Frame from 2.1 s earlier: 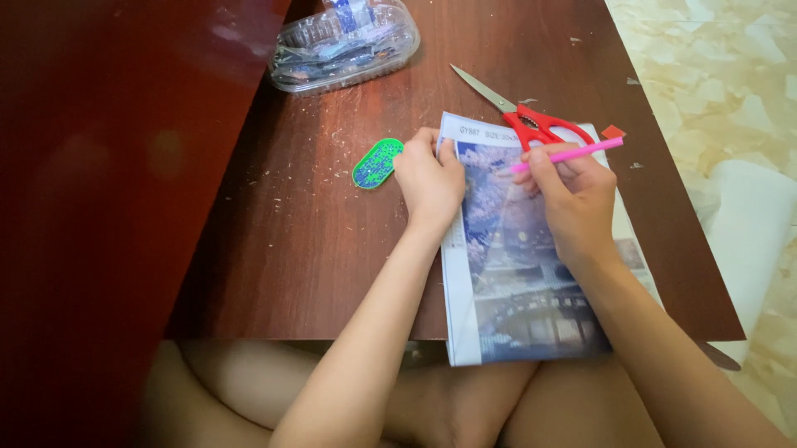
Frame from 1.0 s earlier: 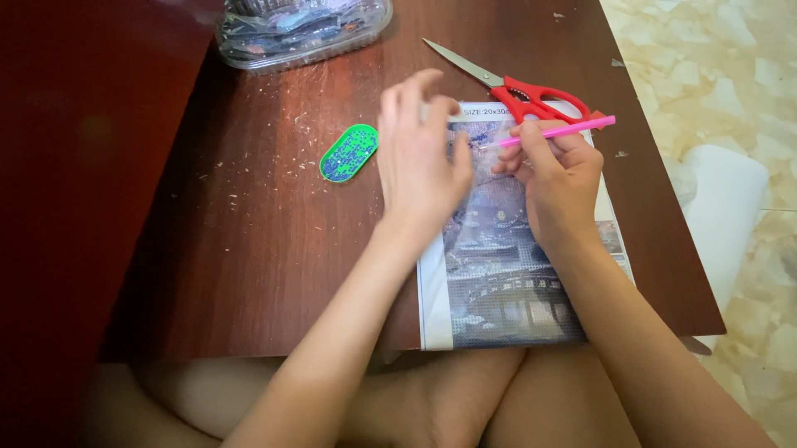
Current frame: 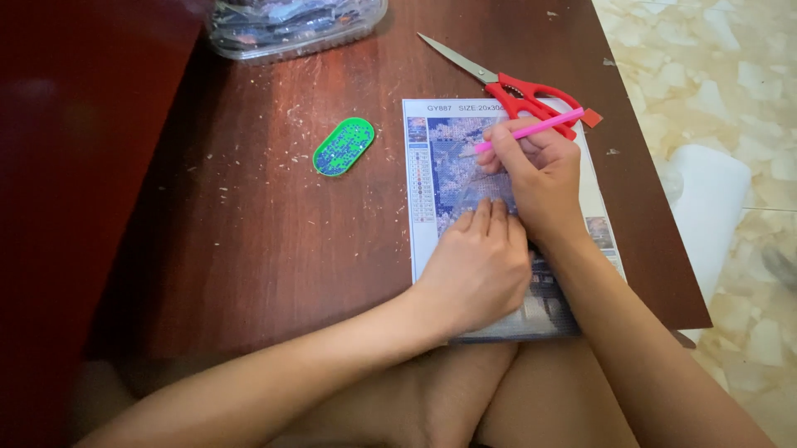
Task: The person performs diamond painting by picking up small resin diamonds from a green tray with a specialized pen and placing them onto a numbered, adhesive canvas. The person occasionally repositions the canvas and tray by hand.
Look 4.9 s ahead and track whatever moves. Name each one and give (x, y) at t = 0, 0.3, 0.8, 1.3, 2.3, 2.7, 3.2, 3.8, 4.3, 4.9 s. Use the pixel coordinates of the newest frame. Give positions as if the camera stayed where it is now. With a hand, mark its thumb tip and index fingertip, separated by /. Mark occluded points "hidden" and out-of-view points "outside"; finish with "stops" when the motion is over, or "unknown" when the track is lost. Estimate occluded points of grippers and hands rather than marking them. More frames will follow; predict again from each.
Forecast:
left hand: (523, 252)/(506, 215) (511, 249)/(504, 212) (499, 248)/(495, 218) (499, 242)/(496, 214) (500, 234)/(498, 214) (504, 236)/(505, 221) (507, 243)/(511, 232) (509, 256)/(501, 268) (506, 258)/(500, 265) (505, 249)/(505, 253)

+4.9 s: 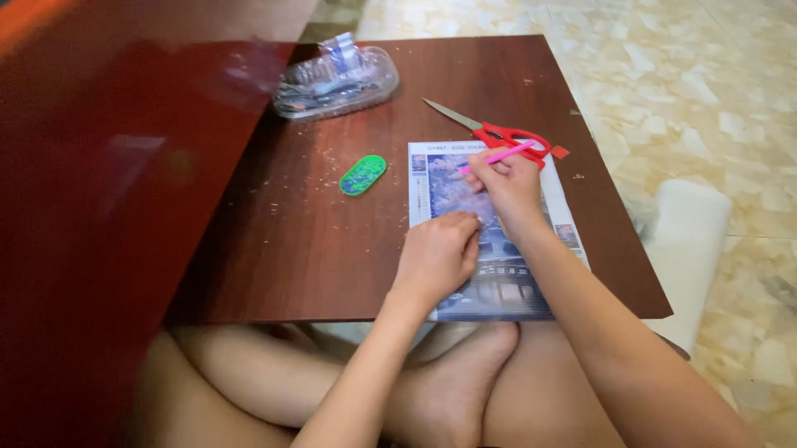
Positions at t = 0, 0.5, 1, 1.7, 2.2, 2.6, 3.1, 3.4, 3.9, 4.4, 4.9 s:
pink diamond painting pen: (497, 158) (477, 164) (468, 176) (465, 180) (473, 174) (483, 170) (483, 170) (483, 170) (480, 171) (445, 166) (430, 174)
green tray of resin diamonds: (362, 175) (362, 175) (362, 175) (362, 175) (362, 175) (362, 175) (375, 185) (385, 195) (372, 182) stops
left hand: (472, 238)/(473, 242) (461, 233)/(466, 225) (459, 232)/(460, 225) (459, 236)/(463, 226) (458, 235)/(463, 226) (378, 201)/(342, 156) (373, 216)/(338, 165) (385, 227)/(352, 175) (421, 222)/(406, 178) (460, 266)/(467, 237) (460, 264)/(464, 243)
right hand: (472, 156)/(475, 160) (450, 167)/(452, 167) (443, 181)/(442, 184) (442, 187)/(440, 190) (445, 177)/(443, 183) (457, 172)/(453, 174) (458, 172)/(454, 175) (457, 172)/(452, 177) (456, 172)/(451, 177) (426, 180)/(419, 179) (414, 187)/(411, 187)

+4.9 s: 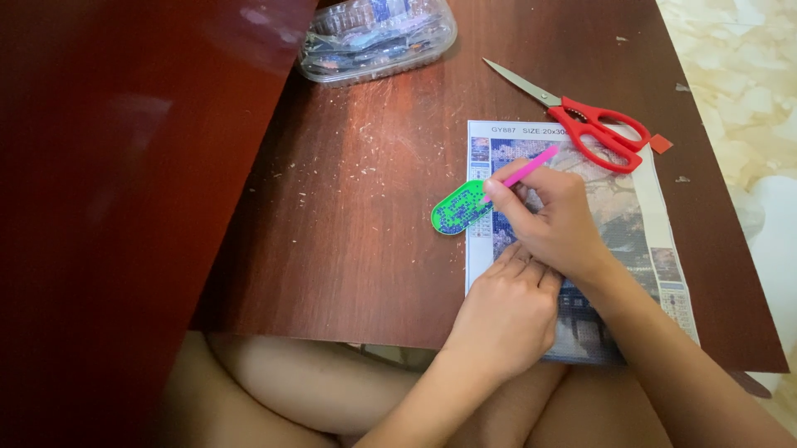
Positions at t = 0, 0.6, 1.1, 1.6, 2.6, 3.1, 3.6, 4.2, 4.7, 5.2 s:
pink diamond painting pen: (518, 175) (564, 179) (516, 174) (516, 176) (509, 172) (533, 170) (566, 186) (561, 189) (566, 188) (520, 171)
left hand: (551, 298)/(555, 269) (549, 294)/(555, 248) (550, 294)/(555, 261) (550, 296)/(554, 261) (553, 296)/(557, 270) (550, 300)/(557, 261) (553, 299)/(557, 255) (554, 301)/(556, 259) (553, 300)/(557, 254) (550, 300)/(560, 270)
right hand: (494, 192)/(489, 191) (532, 193)/(528, 189) (493, 191)/(489, 192) (491, 195)/(487, 194) (488, 190)/(485, 192) (506, 186)/(498, 189) (535, 201)/(530, 196) (531, 204)/(526, 199) (534, 203)/(529, 198) (495, 188)/(490, 190)

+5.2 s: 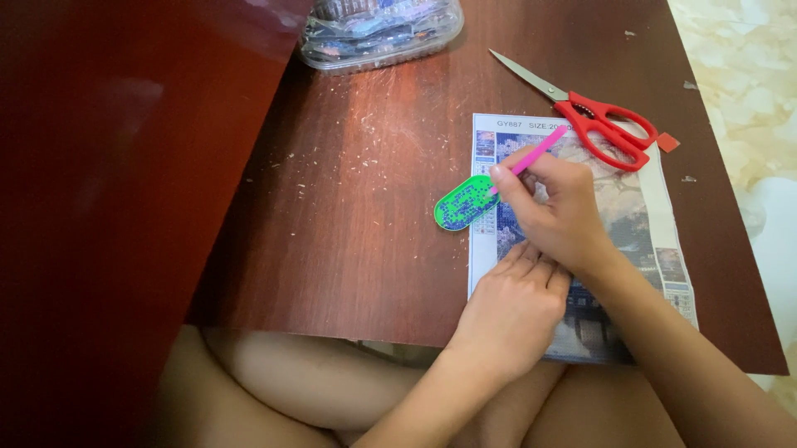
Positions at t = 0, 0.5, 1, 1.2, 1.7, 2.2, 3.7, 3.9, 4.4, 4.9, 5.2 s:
pink diamond painting pen: (527, 161) (528, 162) (567, 180) (563, 180) (559, 181) (522, 164) (568, 185) (565, 185) (541, 165) (513, 171) (526, 167)
left hand: (554, 293)/(564, 263) (554, 293)/(564, 266) (551, 289)/(562, 253) (552, 291)/(562, 257) (554, 291)/(561, 259) (550, 294)/(562, 269) (550, 294)/(561, 253) (551, 291)/(560, 259) (550, 294)/(562, 259) (546, 296)/(556, 280) (549, 295)/(560, 274)
right hand: (501, 178)/(495, 180) (502, 179)/(498, 181) (538, 195)/(533, 192) (533, 196)/(528, 194) (529, 197)/(525, 193) (497, 182)/(492, 185) (535, 200)/(529, 195) (534, 203)/(527, 197) (511, 183)/(503, 181) (490, 192)/(485, 189) (499, 186)/(493, 189)

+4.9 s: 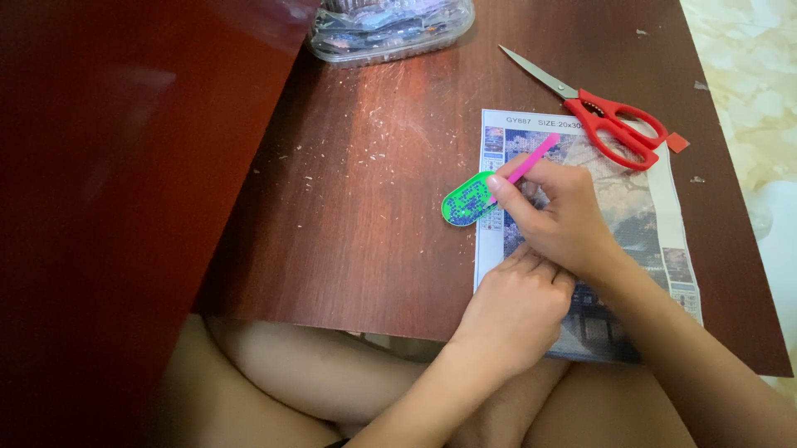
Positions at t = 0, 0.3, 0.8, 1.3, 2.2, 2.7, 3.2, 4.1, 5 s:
pink diamond painting pen: (523, 168) (536, 164) (558, 167) (527, 167) (588, 163) (579, 177) (596, 173) (520, 163) (593, 175)
left hand: (554, 295)/(564, 279) (557, 294)/(568, 272) (559, 293)/(569, 266) (556, 294)/(569, 277) (556, 291)/(571, 247) (559, 289)/(571, 257) (557, 290)/(569, 251) (568, 297)/(576, 277) (567, 294)/(577, 248)
right hand: (499, 189)/(494, 186) (508, 183)/(502, 186) (525, 183)/(518, 176) (503, 188)/(500, 188) (556, 171)/(546, 180) (547, 189)/(543, 187) (557, 181)/(551, 184) (495, 183)/(490, 182) (557, 189)/(554, 188)

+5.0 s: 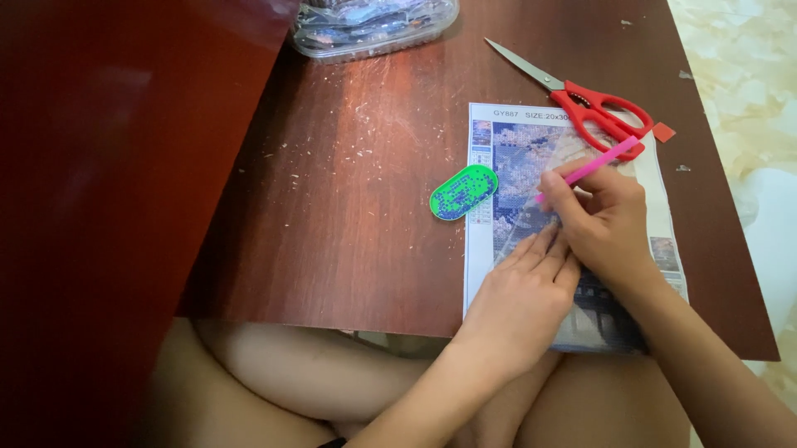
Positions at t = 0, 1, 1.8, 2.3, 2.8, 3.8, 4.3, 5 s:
pink diamond painting pen: (585, 171) (649, 161) (662, 154) (652, 150) (657, 132) (527, 143) (505, 156) (590, 144)
left hand: (561, 289)/(571, 244) (566, 293)/(574, 250) (579, 290)/(588, 243) (562, 279)/(574, 223) (574, 268)/(581, 216) (567, 275)/(581, 254) (573, 276)/(577, 279) (572, 265)/(585, 233)
right hand: (550, 185)/(547, 184) (614, 151)/(599, 159) (624, 145)/(613, 147) (611, 142)/(599, 149) (612, 129)/(605, 131) (494, 153)/(491, 163) (482, 169)/(478, 174) (550, 151)/(541, 160)

